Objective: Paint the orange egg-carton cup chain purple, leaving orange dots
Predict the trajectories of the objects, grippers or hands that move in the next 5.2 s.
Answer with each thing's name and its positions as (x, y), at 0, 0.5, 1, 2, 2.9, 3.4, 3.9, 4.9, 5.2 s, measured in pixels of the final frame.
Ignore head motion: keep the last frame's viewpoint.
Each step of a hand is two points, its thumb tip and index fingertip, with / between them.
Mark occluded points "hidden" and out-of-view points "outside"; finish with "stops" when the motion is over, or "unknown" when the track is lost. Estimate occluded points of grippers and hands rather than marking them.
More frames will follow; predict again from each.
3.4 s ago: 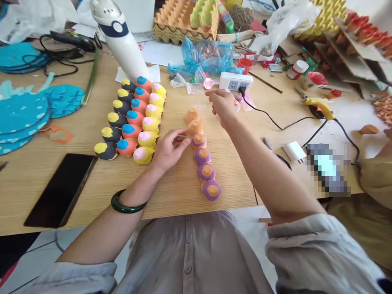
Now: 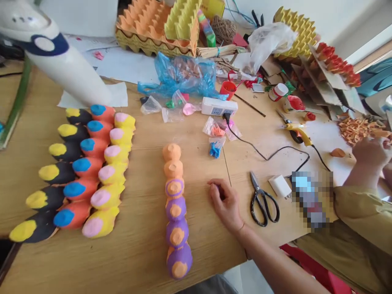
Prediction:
small lump of purple clay: hidden hidden hidden (183, 175) (176, 189) (177, 187) (174, 188) (175, 185) (175, 185)
right hand: (210, 185)/(205, 186) (210, 183)/(205, 184) (208, 180)/(210, 179) (179, 172)/(184, 173) (174, 183)/(185, 197) (176, 181)/(180, 186) (175, 185)/(177, 185) (172, 188)/(179, 180) (173, 186)/(177, 181)

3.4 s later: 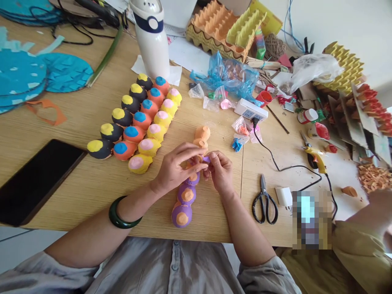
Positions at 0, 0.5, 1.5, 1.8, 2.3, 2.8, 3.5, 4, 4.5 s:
small lump of purple clay: (206, 159) (205, 159) (205, 157) (205, 157) (204, 158) (204, 159) (211, 162) (217, 164) hidden
left hand: (207, 164)/(209, 152) (206, 163)/(207, 152) (202, 158)/(204, 158) (202, 158)/(205, 159) (203, 159)/(203, 162) (202, 159)/(203, 162) (201, 150)/(201, 152) (203, 157)/(197, 170) (191, 147)/(187, 154)
right hand: (210, 152)/(205, 162) (208, 154)/(204, 159) (205, 157)/(206, 156) (206, 155)/(205, 156) (207, 154)/(203, 163) (205, 156)/(202, 163) (214, 151)/(213, 152) (205, 159)/(200, 157) (210, 147)/(208, 152)

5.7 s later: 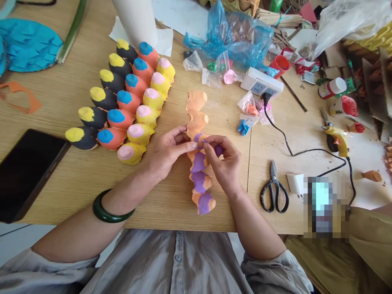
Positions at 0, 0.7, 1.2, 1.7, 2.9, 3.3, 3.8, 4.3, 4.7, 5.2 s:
orange and purple egg-carton cup chain: (198, 154) (197, 155) (199, 156) (201, 153) (204, 156) (201, 155) (196, 153) (191, 158) (187, 158) (189, 155)
small lump of purple clay: (219, 150) (214, 153) (215, 150) hidden hidden hidden hidden hidden (208, 162) hidden
left hand: (202, 143)/(195, 134) (206, 141)/(197, 132) (201, 136)/(198, 123) (197, 134)/(198, 124) (205, 148)/(204, 129) (202, 145)/(204, 128) (200, 137)/(204, 129) (198, 146)/(200, 139) (200, 148)/(198, 150) (199, 145)/(202, 141)
right hand: (201, 141)/(203, 143) (199, 147)/(198, 150) (210, 132)/(208, 141) (213, 136)/(211, 150) (211, 140)/(210, 152) (207, 141)/(211, 158) (209, 138)/(211, 162) (199, 150)/(201, 165) (190, 155)/(200, 169) (197, 147)/(197, 160)

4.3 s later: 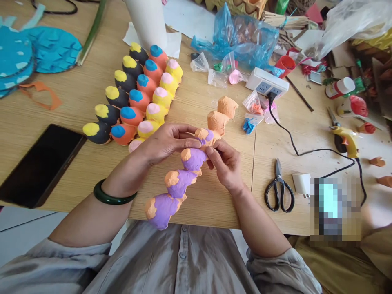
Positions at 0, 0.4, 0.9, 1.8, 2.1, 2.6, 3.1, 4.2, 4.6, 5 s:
left hand: (205, 142)/(206, 135) (207, 144)/(204, 147) (205, 140)/(208, 137) (205, 142)/(205, 139) (208, 146)/(205, 141) (209, 142)/(210, 138) (210, 136)/(205, 142) (206, 135)/(205, 121) (203, 138)/(205, 122) (205, 138)/(209, 125)
right hand: (206, 145)/(207, 160) (197, 149)/(206, 165) (203, 142)/(203, 156) (202, 143)/(203, 155) (201, 144)/(204, 158) (202, 144)/(203, 156) (200, 148)/(200, 159) (209, 141)/(211, 154) stops

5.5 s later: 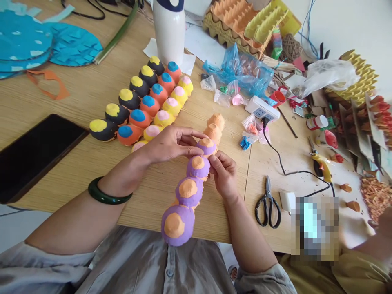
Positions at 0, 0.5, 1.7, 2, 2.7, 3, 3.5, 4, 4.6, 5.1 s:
orange and purple egg-carton cup chain: (203, 156) (207, 158) (208, 157) (207, 158) (210, 157) (208, 156) (203, 161) (206, 160) (212, 163) (209, 165)
left hand: (205, 155)/(210, 142) (211, 149)/(215, 137) (211, 149)/(217, 135) (210, 147)/(215, 136) (207, 142)/(216, 121) (209, 143)/(216, 122) (208, 142)/(214, 121) (208, 139)/(215, 120) (214, 154)/(217, 151) (213, 154)/(208, 158)
right hand: (210, 154)/(208, 167) (216, 155)/(211, 164) (216, 155)/(212, 164) (214, 156)/(209, 163) (215, 154)/(211, 163) (216, 155)/(211, 163) (209, 160)/(205, 163) (213, 158)/(211, 165) (226, 152)/(222, 164) (223, 156)/(217, 165)

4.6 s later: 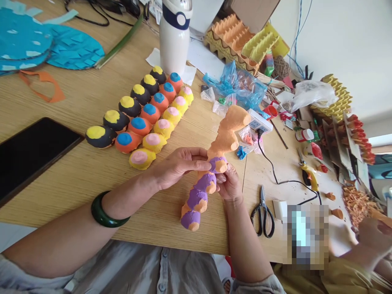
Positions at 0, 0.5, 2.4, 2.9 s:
orange and purple egg-carton cup chain: (212, 174) (209, 176) (205, 174) (201, 174)
left hand: (216, 166)/(217, 163) (214, 166)/(208, 169) (210, 157)/(211, 169) (211, 153)/(208, 171)
right hand: (225, 163)/(220, 174) (223, 168)/(216, 175) (218, 167)/(212, 174) (213, 168)/(208, 178)

